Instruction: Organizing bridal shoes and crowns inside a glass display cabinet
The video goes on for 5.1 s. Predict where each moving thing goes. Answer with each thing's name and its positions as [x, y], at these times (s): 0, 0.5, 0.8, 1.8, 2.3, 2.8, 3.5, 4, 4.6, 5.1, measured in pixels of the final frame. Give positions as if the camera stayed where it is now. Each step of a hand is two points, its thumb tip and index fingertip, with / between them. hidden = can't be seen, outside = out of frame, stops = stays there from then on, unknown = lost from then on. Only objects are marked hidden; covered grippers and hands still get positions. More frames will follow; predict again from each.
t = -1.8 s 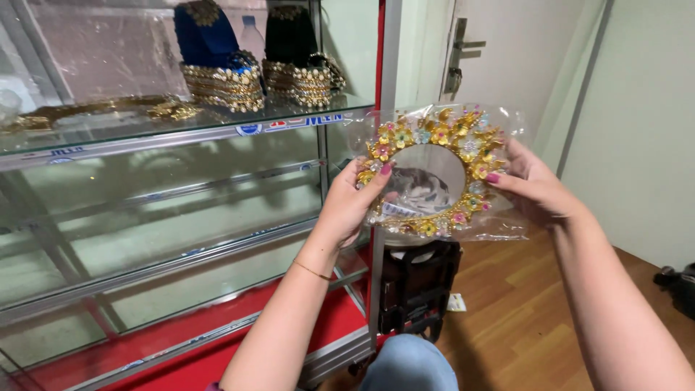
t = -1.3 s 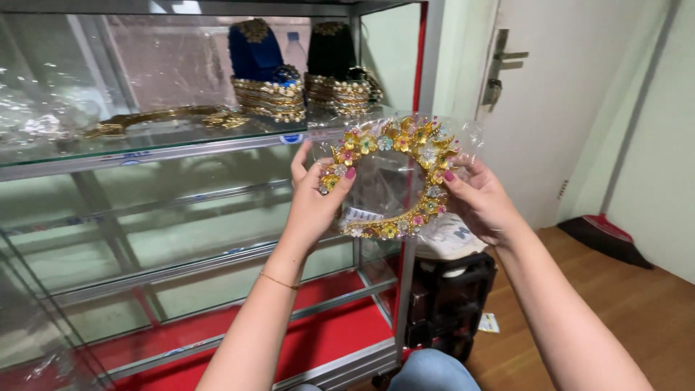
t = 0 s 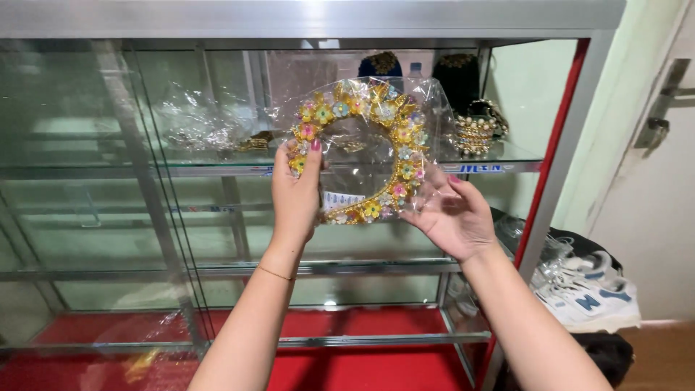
gold floral crown in clear plastic bag: [358, 152] [332, 146] [328, 143] [311, 118] [313, 122] [312, 132] [311, 139] [308, 141] stops
left hand: [316, 144]/[309, 140] [296, 134]/[290, 135] [289, 133]/[277, 132] [284, 133]/[262, 123] [292, 133]/[274, 127] [296, 140]/[276, 139] [296, 137]/[272, 139] [285, 137]/[265, 133] [284, 142]/[279, 138] [284, 145]/[277, 143]
right hand: [453, 176]/[432, 168] [381, 181]/[389, 157] [373, 166]/[379, 150] [349, 120]/[360, 117] [351, 126]/[360, 119] [354, 133]/[366, 126] [338, 133]/[358, 126] [337, 141]/[345, 124] [333, 139]/[349, 122] [330, 138]/[350, 123]

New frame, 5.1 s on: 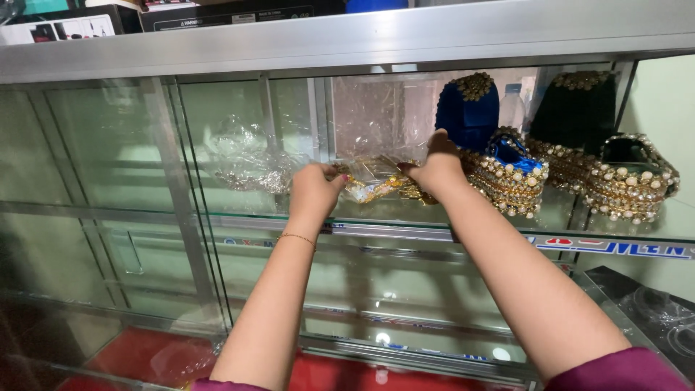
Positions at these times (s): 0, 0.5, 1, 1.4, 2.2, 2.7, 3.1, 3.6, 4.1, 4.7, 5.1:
left hand: [343, 179]/[334, 174] [344, 179]/[334, 175] [345, 185]/[337, 182] [334, 180]/[334, 179] [342, 188]/[337, 183] [347, 189]/[343, 184] [345, 188]/[344, 182] [347, 187]/[343, 183] [345, 187]/[340, 182] [355, 187]/[339, 185] [358, 191]/[338, 186]
right hand: [401, 169]/[428, 147] [403, 167]/[402, 157] [392, 195]/[382, 191] [394, 195]/[384, 188] [395, 197]/[384, 188] [399, 195]/[386, 189] [399, 189]/[386, 182] [397, 192]/[383, 184] [394, 197]/[378, 185] [392, 195]/[371, 189] [389, 196]/[370, 192]

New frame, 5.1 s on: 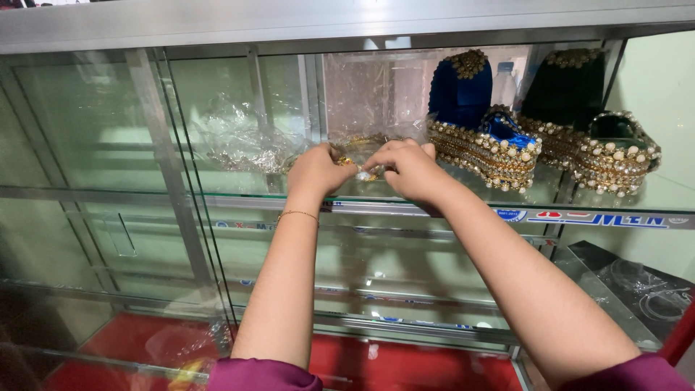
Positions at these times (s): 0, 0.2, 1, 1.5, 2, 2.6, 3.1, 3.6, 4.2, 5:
left hand: [356, 169]/[336, 165] [356, 170]/[337, 166] [345, 171]/[337, 167] [336, 166]/[333, 158] [339, 165]/[332, 157] [334, 166]/[329, 158] [336, 166]/[328, 158] [339, 165]/[330, 159] [344, 161]/[327, 155] [343, 158]/[328, 153]
right hand: [387, 174]/[368, 170] [386, 172]/[371, 166] [389, 171]/[381, 163] [387, 166]/[382, 155] [388, 167]/[381, 155] [388, 169]/[379, 158] [387, 169]/[379, 157] [386, 166]/[377, 159] [382, 166]/[375, 159] [379, 160]/[374, 155]

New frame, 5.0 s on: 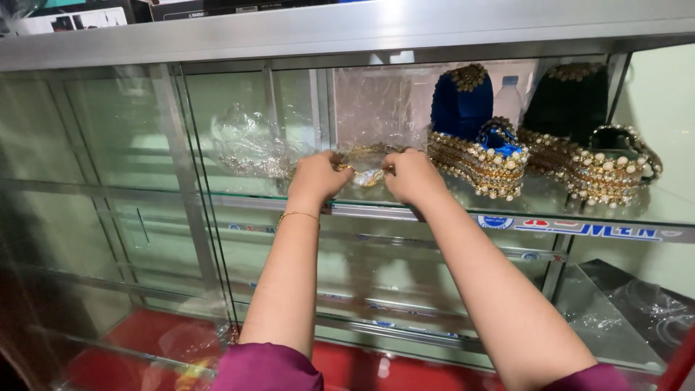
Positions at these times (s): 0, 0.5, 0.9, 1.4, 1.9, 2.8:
right hand: [389, 176]/[384, 170] [391, 179]/[385, 173] [391, 180]/[386, 171] [391, 181]/[391, 168] [391, 180]/[391, 173] [407, 173]/[404, 168]

